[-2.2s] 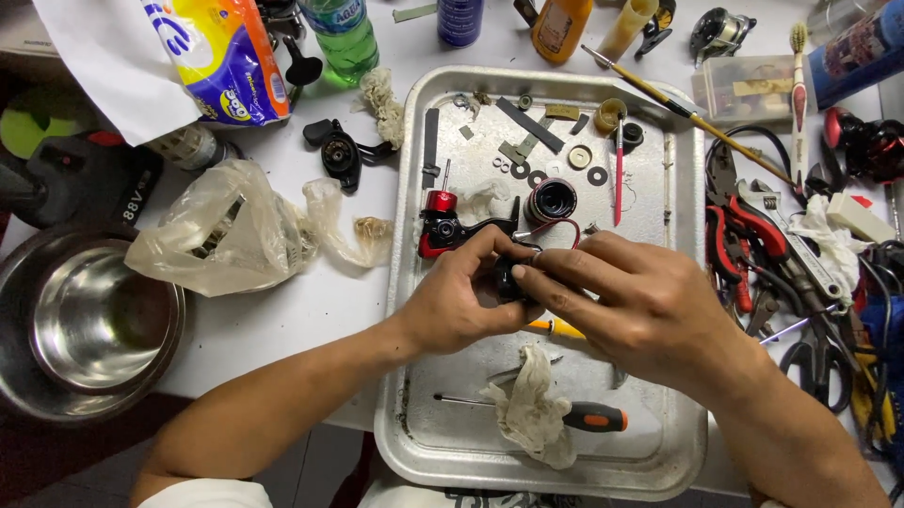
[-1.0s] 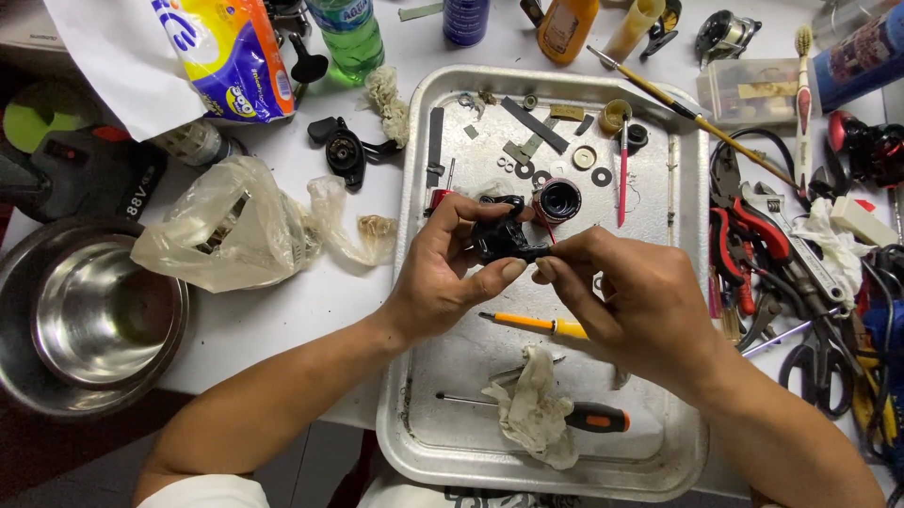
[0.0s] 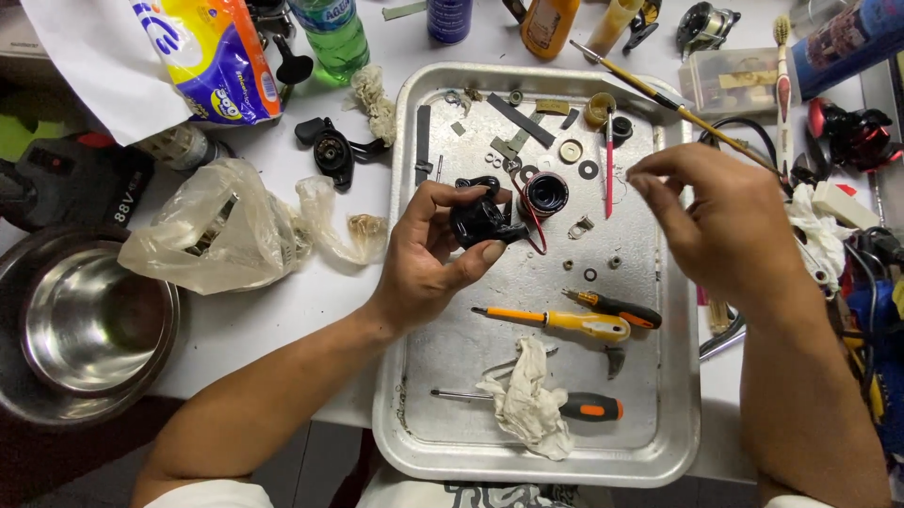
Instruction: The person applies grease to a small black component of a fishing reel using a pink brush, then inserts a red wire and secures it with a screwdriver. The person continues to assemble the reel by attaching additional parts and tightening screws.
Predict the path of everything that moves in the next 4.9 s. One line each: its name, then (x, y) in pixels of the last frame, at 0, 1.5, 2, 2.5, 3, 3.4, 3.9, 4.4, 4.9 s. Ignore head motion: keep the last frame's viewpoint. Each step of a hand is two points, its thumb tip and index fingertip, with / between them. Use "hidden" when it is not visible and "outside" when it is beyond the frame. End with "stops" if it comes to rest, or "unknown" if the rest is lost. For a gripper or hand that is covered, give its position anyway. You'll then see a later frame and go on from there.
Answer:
black reel rotor: (480, 222) (479, 209) (489, 220) (506, 250) (507, 253) stops
red bail wire: (535, 219) (529, 210) (540, 222) (552, 242) (545, 238) stops
tiny metal screw: hidden hidden hidden (655, 200) (555, 286) (546, 277) stops
left hand: (494, 252)/(482, 200) (490, 231)/(475, 194) (498, 244)/(487, 202) (520, 288)/(506, 220) (524, 287)/(510, 223) stops
right hand: (636, 184)/(636, 173) (660, 210)/(668, 196) (661, 207)/(676, 196) (663, 206)/(670, 195) (556, 296)/(563, 285) (553, 292)/(558, 275) (559, 293)/(558, 273) (554, 285)/(577, 268) (566, 292)/(553, 279)

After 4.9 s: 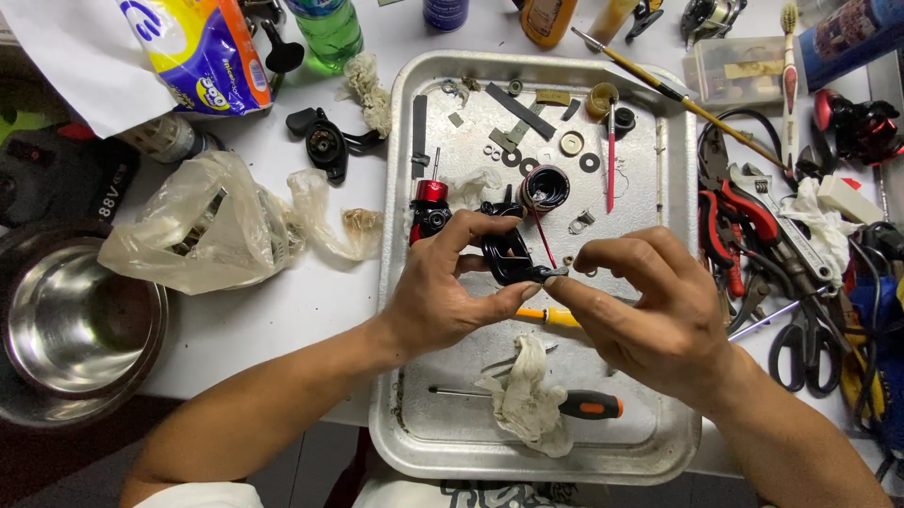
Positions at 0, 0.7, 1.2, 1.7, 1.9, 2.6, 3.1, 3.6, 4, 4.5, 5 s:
black reel rotor: (510, 255) (506, 252) (504, 253) (512, 254) (512, 254) (497, 230) (484, 217) (472, 199) (460, 188) stops
red bail wire: (544, 238) (538, 236) (534, 234) (537, 237) (539, 237) (547, 251) (538, 235) (527, 213) (490, 165) stops
yellow screwdriver: (554, 317) (554, 317) (554, 317) (554, 317) (554, 317) (554, 317) (554, 317) (554, 317) (614, 308) (617, 386) (572, 408)
crumpled white rag: (530, 399) (530, 399) (530, 399) (530, 399) (530, 399) (530, 399) (517, 423) stops
left hand: (529, 291)/(513, 224) (529, 289)/(507, 221) (529, 291)/(507, 223) (532, 292)/(518, 226) (533, 290)/(519, 227) (516, 255)/(504, 214) (501, 237)/(488, 200) (495, 225)/(473, 179) (479, 220)/(452, 169) (483, 222)/(457, 171) (484, 228)/(460, 173)
right hand: (568, 293)/(554, 279) (562, 282)/(554, 274) (553, 280)/(561, 266) (557, 286)/(572, 265) (559, 284)/(574, 263) (552, 362)/(554, 327) (542, 395)/(551, 402) (580, 337)/(582, 323) (626, 335)/(635, 307) (649, 402)/(625, 391) (591, 427)/(579, 415)

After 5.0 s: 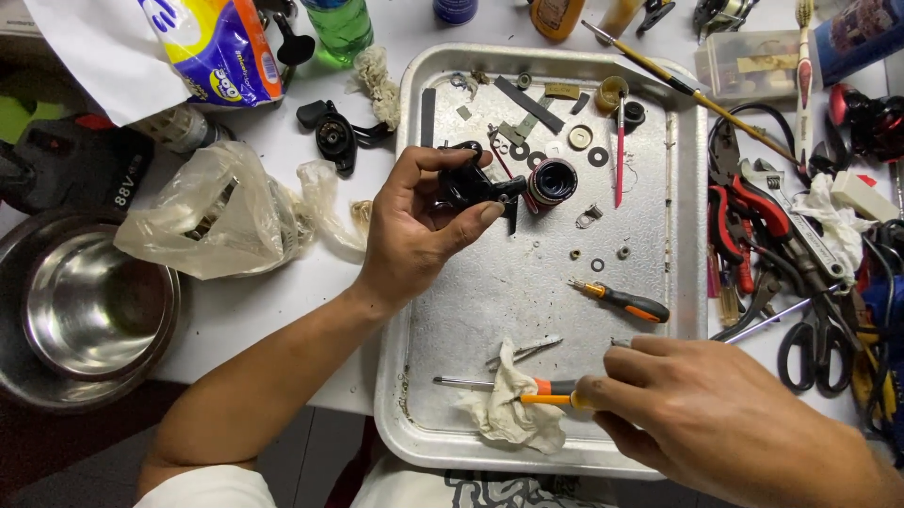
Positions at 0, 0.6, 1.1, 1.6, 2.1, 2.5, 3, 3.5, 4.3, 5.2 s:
black reel rotor: (470, 183) (471, 186) (463, 185) (455, 189) stops
red bail wire: (499, 158) (500, 158) (484, 151) (474, 147) (470, 141) stops
yellow screwdriver: (576, 399) (624, 272) (603, 267) (594, 261) (591, 257) (594, 254) (588, 252) (580, 249) stops
left hand: (491, 217)/(468, 163) (495, 219)/(469, 163) (492, 212)/(460, 156) (487, 204)/(448, 148) (485, 202)/(445, 149) (489, 204)/(448, 152) (487, 203)/(445, 153) (489, 205)/(448, 153) (488, 199)/(444, 151) (486, 200)/(441, 145)
right hand: (596, 418)/(583, 407) (642, 290)/(648, 263) (621, 294)/(628, 256) (602, 291)/(619, 266) (599, 278)/(606, 264) (599, 269)/(604, 256) (587, 266)/(594, 251) (588, 258)/(587, 258) (567, 272)/(598, 243) (564, 257)/(587, 232)

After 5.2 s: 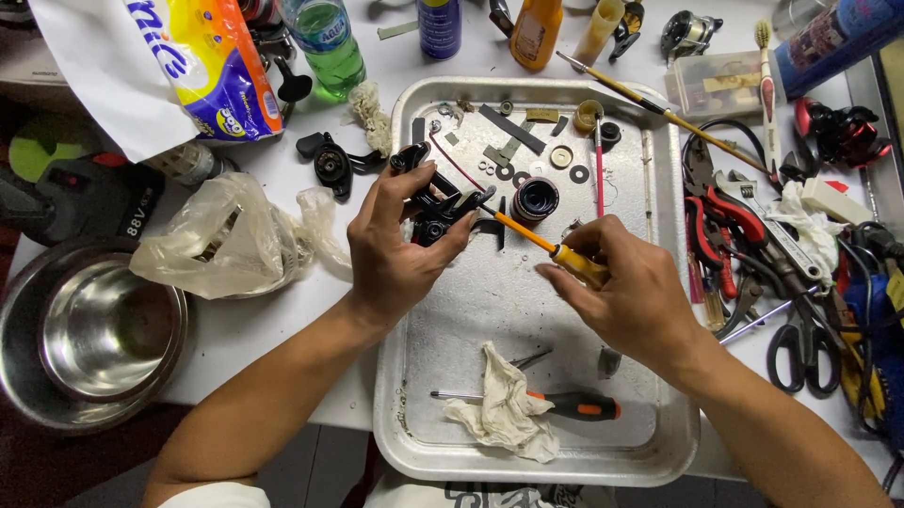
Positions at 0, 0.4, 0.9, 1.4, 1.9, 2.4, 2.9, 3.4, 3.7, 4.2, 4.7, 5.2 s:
black reel rotor: (438, 205) (438, 205) (439, 205) (442, 205) (442, 191) (492, 243) (496, 246) (513, 284) (512, 277) (504, 257) (509, 262) (519, 280)
red bail wire: (452, 161) (454, 163) (457, 163) (462, 165) (485, 177) (546, 239) (555, 239) (578, 247) (582, 248) (556, 246) (564, 250) (579, 234)
yellow screwdriver: (559, 253) (560, 256) (560, 257) (566, 265) (513, 310) (553, 305) stops
left hand: (469, 217)/(425, 169) (470, 220)/(429, 171) (470, 222)/(429, 173) (474, 225)/(437, 179) (466, 216)/(441, 165) (514, 270)/(507, 214) (515, 268)/(515, 218) (517, 319)/(528, 273) (513, 305)/(527, 262) (507, 282)/(514, 237) (513, 290)/(520, 243) (524, 311)/(530, 263)
right hand: (546, 267)/(567, 243) (543, 276)/(564, 249) (547, 264)/(557, 251) (558, 277)/(561, 264) (513, 323)/(515, 302) (549, 274)/(549, 268) (564, 271)/(562, 271) (574, 284)/(566, 263) (569, 290)/(563, 261) (553, 290)/(559, 273) (557, 289)/(570, 274) (563, 282)/(563, 259)

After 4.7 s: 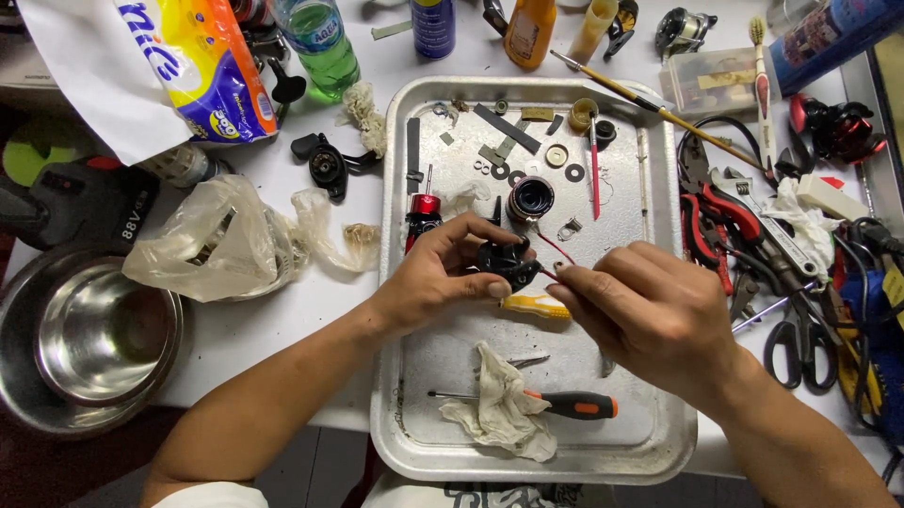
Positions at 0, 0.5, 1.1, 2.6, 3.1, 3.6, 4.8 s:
black reel rotor: (504, 262) (514, 280) (510, 274) (499, 275) (508, 298) (502, 303) (486, 309)
red bail wire: (558, 250) (573, 234) (576, 233) (545, 315) (532, 359) (519, 349) (495, 373)
left hand: (508, 290)/(515, 244) (519, 311)/(525, 263) (517, 308)/(524, 258) (486, 305)/(513, 255) (470, 309)/(525, 269) (482, 314)/(534, 276) (493, 270)/(518, 266)
right hand: (551, 289)/(564, 274) (557, 282)/(557, 259) (558, 285)/(554, 263) (614, 256)/(607, 252) (569, 296)/(536, 265) (547, 293)/(559, 308) (539, 295)/(522, 290)

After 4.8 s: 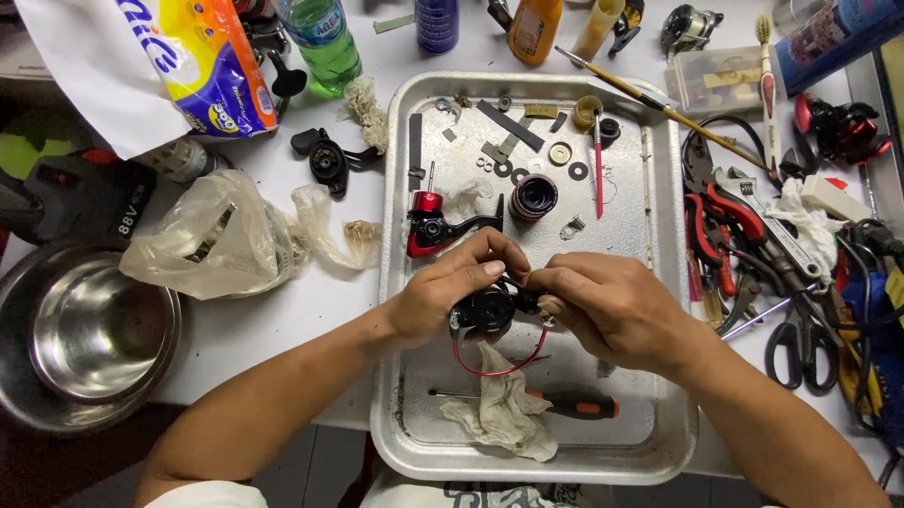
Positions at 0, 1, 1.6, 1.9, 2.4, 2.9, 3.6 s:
black reel rotor: (489, 309) (519, 247) (497, 271) (494, 275) (485, 272) (483, 255) (504, 262)
red bail wire: (497, 374) (469, 239) (458, 246) (457, 250) (439, 258) (444, 247) (444, 252)
left hand: (496, 270)/(521, 265) (486, 290)/(519, 207) (519, 320)/(527, 239) (513, 318)/(522, 251) (500, 306)/(505, 248) (481, 257)/(505, 260) (504, 312)/(529, 227)
right hand: (543, 296)/(525, 290) (565, 262)/(552, 245) (537, 303)/(526, 284) (539, 300)/(533, 285) (527, 317)/(535, 298) (527, 290)/(537, 288) (521, 309)/(537, 301)

